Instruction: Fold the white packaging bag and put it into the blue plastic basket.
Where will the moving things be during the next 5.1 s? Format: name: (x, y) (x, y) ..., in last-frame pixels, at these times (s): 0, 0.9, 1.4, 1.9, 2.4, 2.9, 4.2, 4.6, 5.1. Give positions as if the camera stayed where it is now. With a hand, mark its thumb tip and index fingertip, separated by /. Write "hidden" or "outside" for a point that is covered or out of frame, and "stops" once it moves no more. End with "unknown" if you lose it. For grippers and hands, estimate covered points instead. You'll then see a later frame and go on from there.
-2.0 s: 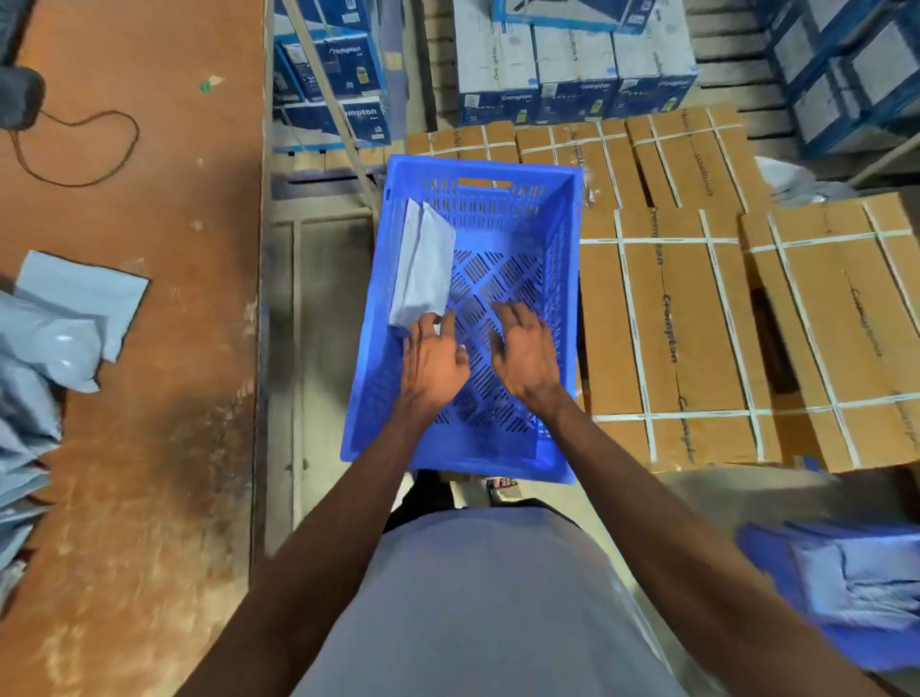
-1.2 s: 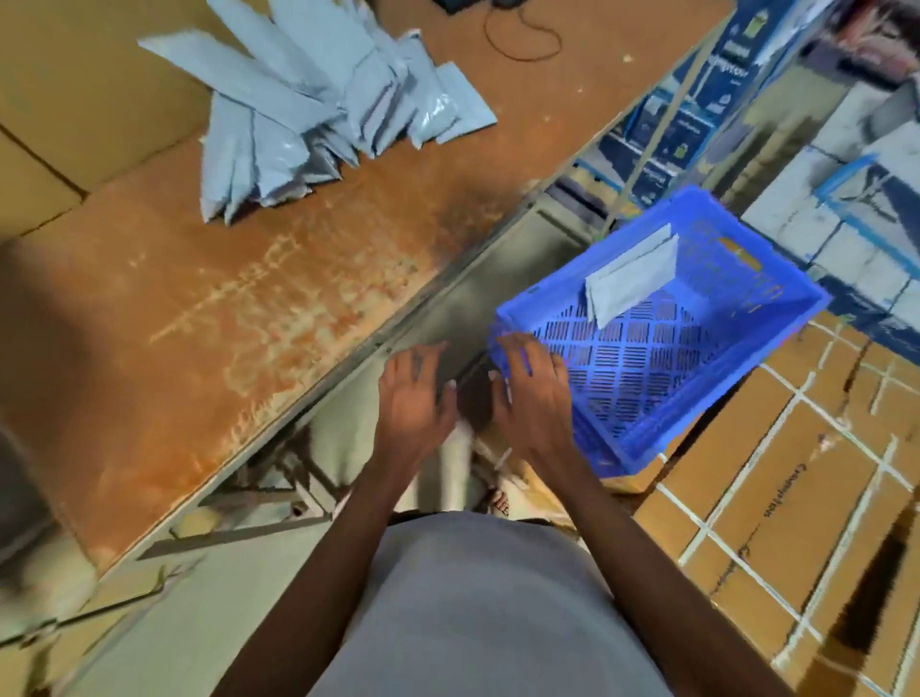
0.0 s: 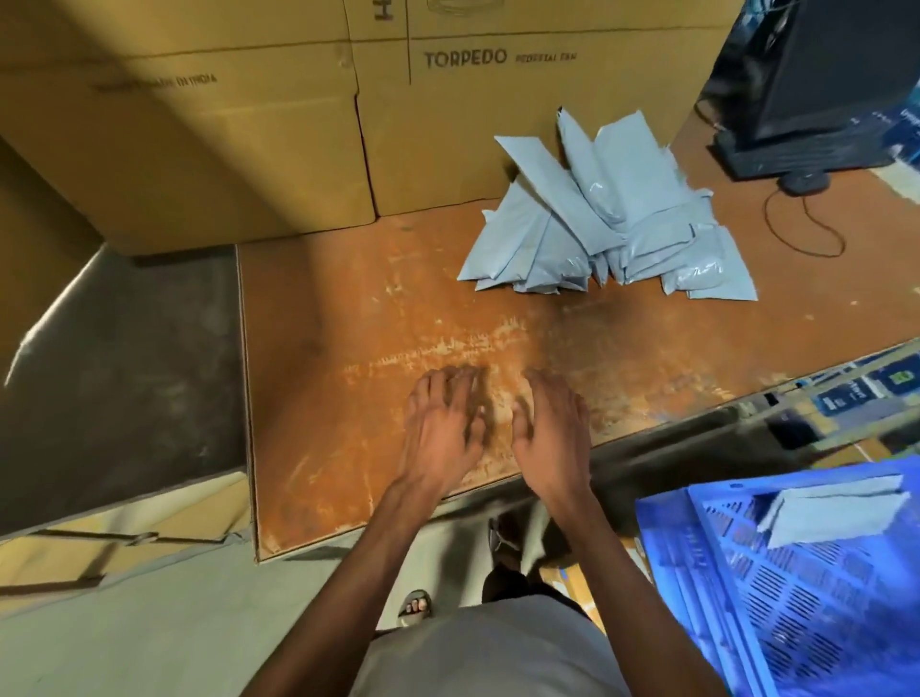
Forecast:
white packaging bag: (492, 241) (492, 241) (498, 231) (504, 223) (460, 283) (429, 342) (448, 376) stops
left hand: (475, 416)/(469, 368) (495, 280)/(489, 266) (479, 279)/(485, 261) (489, 268)/(495, 245) (445, 345)/(443, 339) (430, 368)/(397, 348) (458, 354)/(443, 323) (459, 353)/(444, 321) (422, 363)/(406, 335)
right hand: (525, 406)/(531, 375) (532, 333)/(537, 299) (516, 344)/(519, 316) (511, 354)/(508, 331) (510, 332)/(509, 320) (494, 349)/(493, 329) (486, 350)/(485, 317) (486, 349)/(484, 317) (463, 351)/(461, 321)

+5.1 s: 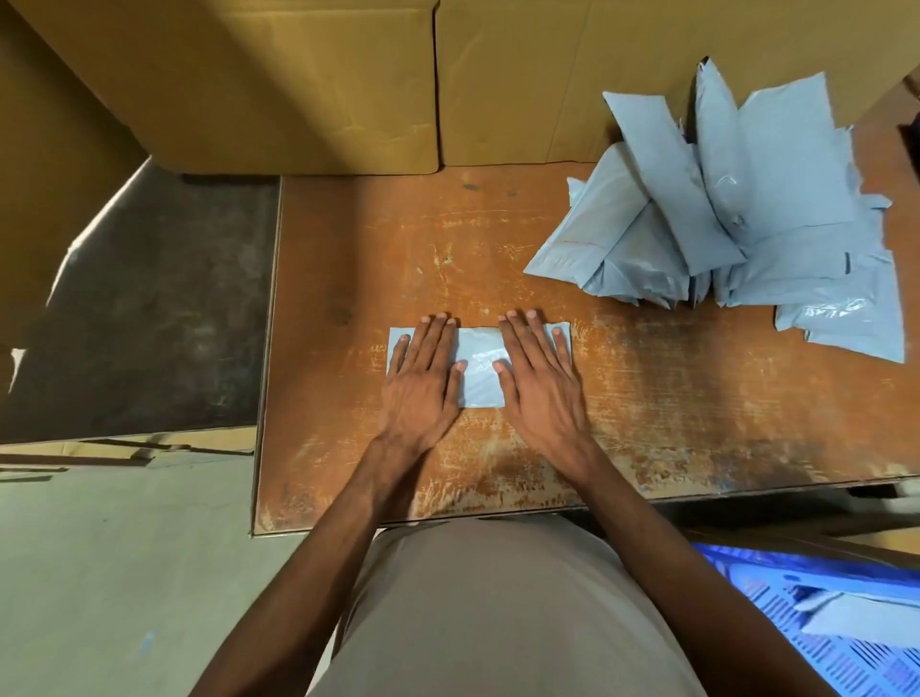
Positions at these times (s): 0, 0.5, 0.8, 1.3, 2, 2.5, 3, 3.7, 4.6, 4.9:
white packaging bag: (480, 366) (476, 363) (476, 362) (473, 365) (472, 363) (475, 367) (475, 366) (476, 366) (459, 368) (454, 371)
left hand: (457, 361)/(446, 322) (452, 359)/(441, 318) (453, 360)/(441, 317) (430, 362)/(417, 319) (429, 364)/(413, 322) (427, 366)/(417, 324) (468, 366)/(460, 324) (472, 364)/(462, 320) (439, 415)/(441, 385) (429, 397)/(429, 369)
right hand: (505, 359)/(511, 320) (500, 356)/(501, 313) (498, 355)/(500, 312) (478, 363)/(480, 322) (470, 364)/(469, 318) (493, 358)/(496, 320) (519, 356)/(524, 318) (520, 352)/(520, 319) (508, 409)/(505, 376) (519, 386)/(521, 362)

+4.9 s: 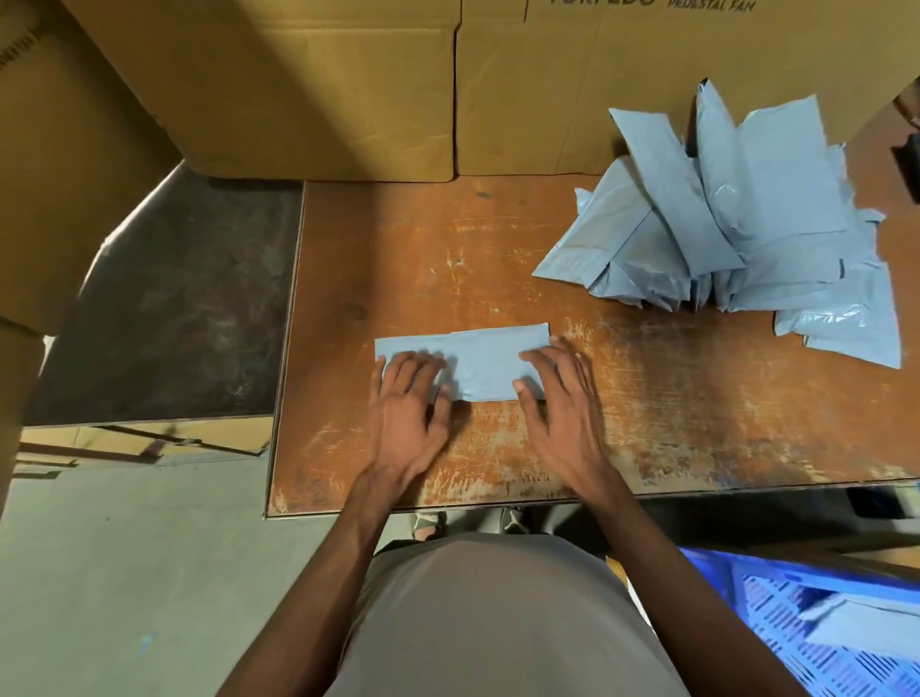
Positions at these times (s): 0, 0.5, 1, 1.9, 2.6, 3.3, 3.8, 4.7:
left hand: (441, 387)/(441, 362) (465, 364)/(450, 322) (464, 361)/(450, 320) (464, 382)/(440, 337) (469, 388)/(439, 336) (444, 373)/(427, 330) (428, 369)/(414, 329) (430, 366)/(435, 315)
right hand: (526, 378)/(529, 356) (506, 359)/(509, 324) (506, 357)/(510, 317) (500, 375)/(501, 336) (501, 373)/(501, 331) (499, 371)/(497, 333) (474, 366)/(471, 329) (484, 364)/(505, 330)

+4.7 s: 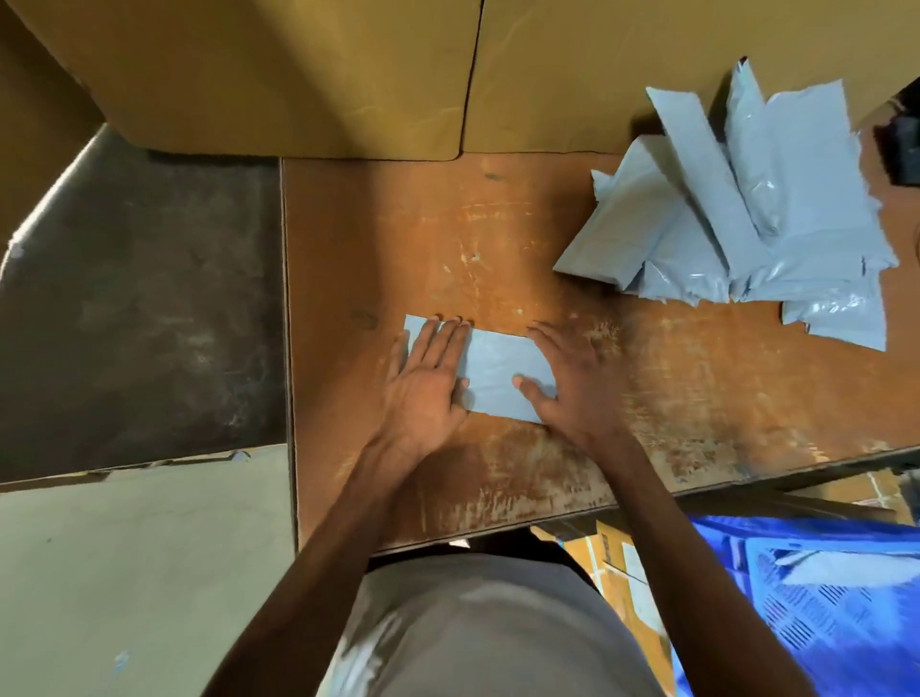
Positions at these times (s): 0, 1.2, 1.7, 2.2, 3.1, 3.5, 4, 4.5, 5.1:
white packaging bag: (486, 371) outside outside outside (889, 603) (875, 587) (863, 585) stops
left hand: (460, 380)/(458, 322) (759, 696)/(793, 696) (894, 696)/outside (858, 621)/(894, 624) (828, 600)/(832, 593) (794, 588)/(793, 580) (817, 602)/(823, 603) (836, 671)/(834, 645) (652, 563)/(647, 523)
right hand: (518, 375)/(533, 334) outside outside (915, 677)/outside (867, 608)/(869, 611) (869, 596)/(866, 589) (862, 626)/(858, 624) outside (687, 590)/(694, 558)

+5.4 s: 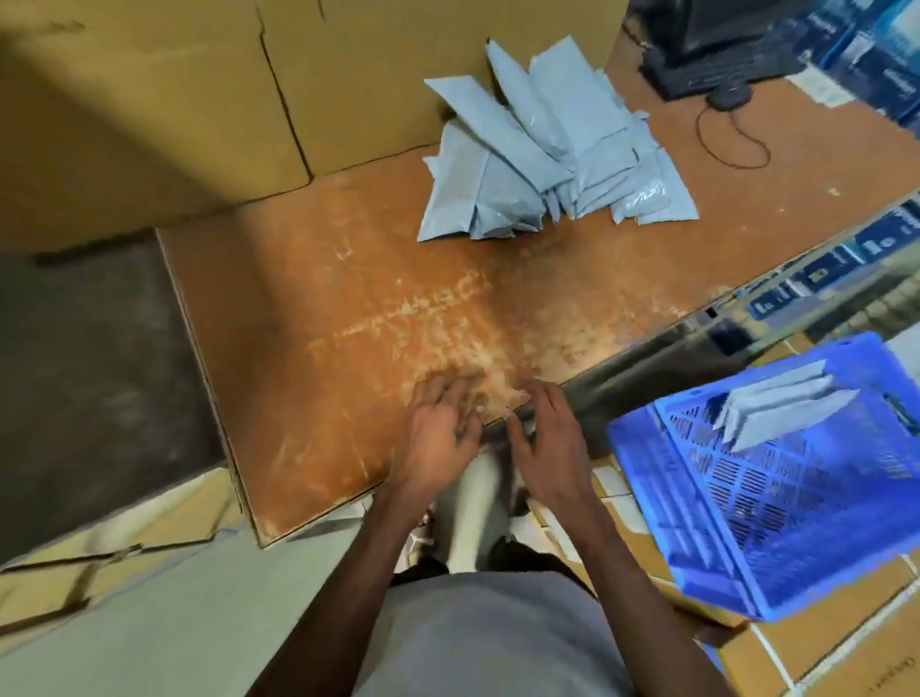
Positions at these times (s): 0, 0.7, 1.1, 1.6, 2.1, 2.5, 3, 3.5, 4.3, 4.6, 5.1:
white packaging bag: (454, 184) (454, 184) (462, 180) (439, 201) (399, 264) (390, 278) (398, 297) stops
left hand: (472, 412)/(476, 384) (462, 315)/(456, 283) (471, 245)/(450, 218) (452, 267)/(444, 251) (374, 330)/(378, 314) (382, 294)/(363, 279) (374, 297)/(355, 280) (378, 302)/(356, 282) (371, 299)/(349, 274) (370, 300)/(350, 275) (398, 287)/(381, 261)
right hand: (511, 413)/(515, 385) (497, 308)/(495, 285) (509, 275)/(500, 257) (487, 261)/(480, 254) (447, 280)/(438, 262) (434, 309)/(424, 288) (423, 300)/(414, 276) (420, 297)/(412, 269) (397, 295)/(387, 263) (399, 296)/(389, 264) (427, 278)/(417, 249)

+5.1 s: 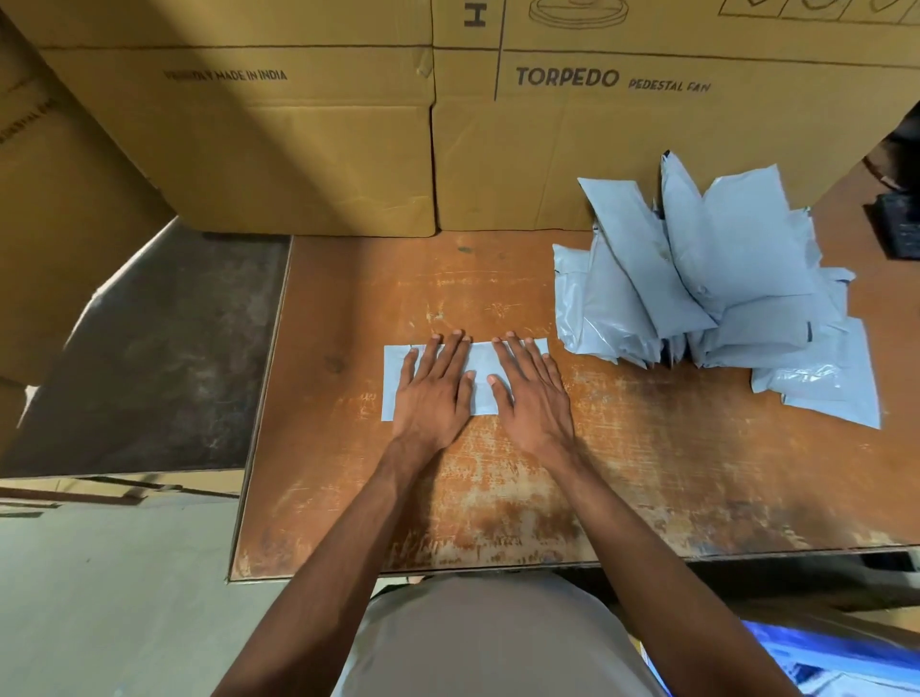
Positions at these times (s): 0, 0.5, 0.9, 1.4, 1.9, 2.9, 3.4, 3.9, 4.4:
white packaging bag: (469, 379) (469, 378) (469, 380) (470, 378) (471, 374) (466, 376) (465, 377) (467, 410) (461, 402)
left hand: (466, 373)/(462, 339) (466, 370)/(461, 335) (453, 368)/(454, 336) (433, 374)/(425, 340) (432, 371)/(426, 336) (451, 373)/(448, 339) (452, 376)/(448, 341) (446, 415)/(437, 361) (438, 404)/(439, 364)
right hand: (498, 375)/(503, 340) (498, 373)/(502, 337) (496, 375)/(503, 339) (463, 375)/(468, 340) (464, 373)/(466, 336) (486, 379)/(490, 343) (486, 383)/(488, 346) (486, 415)/(496, 364) (500, 396)/(489, 376)

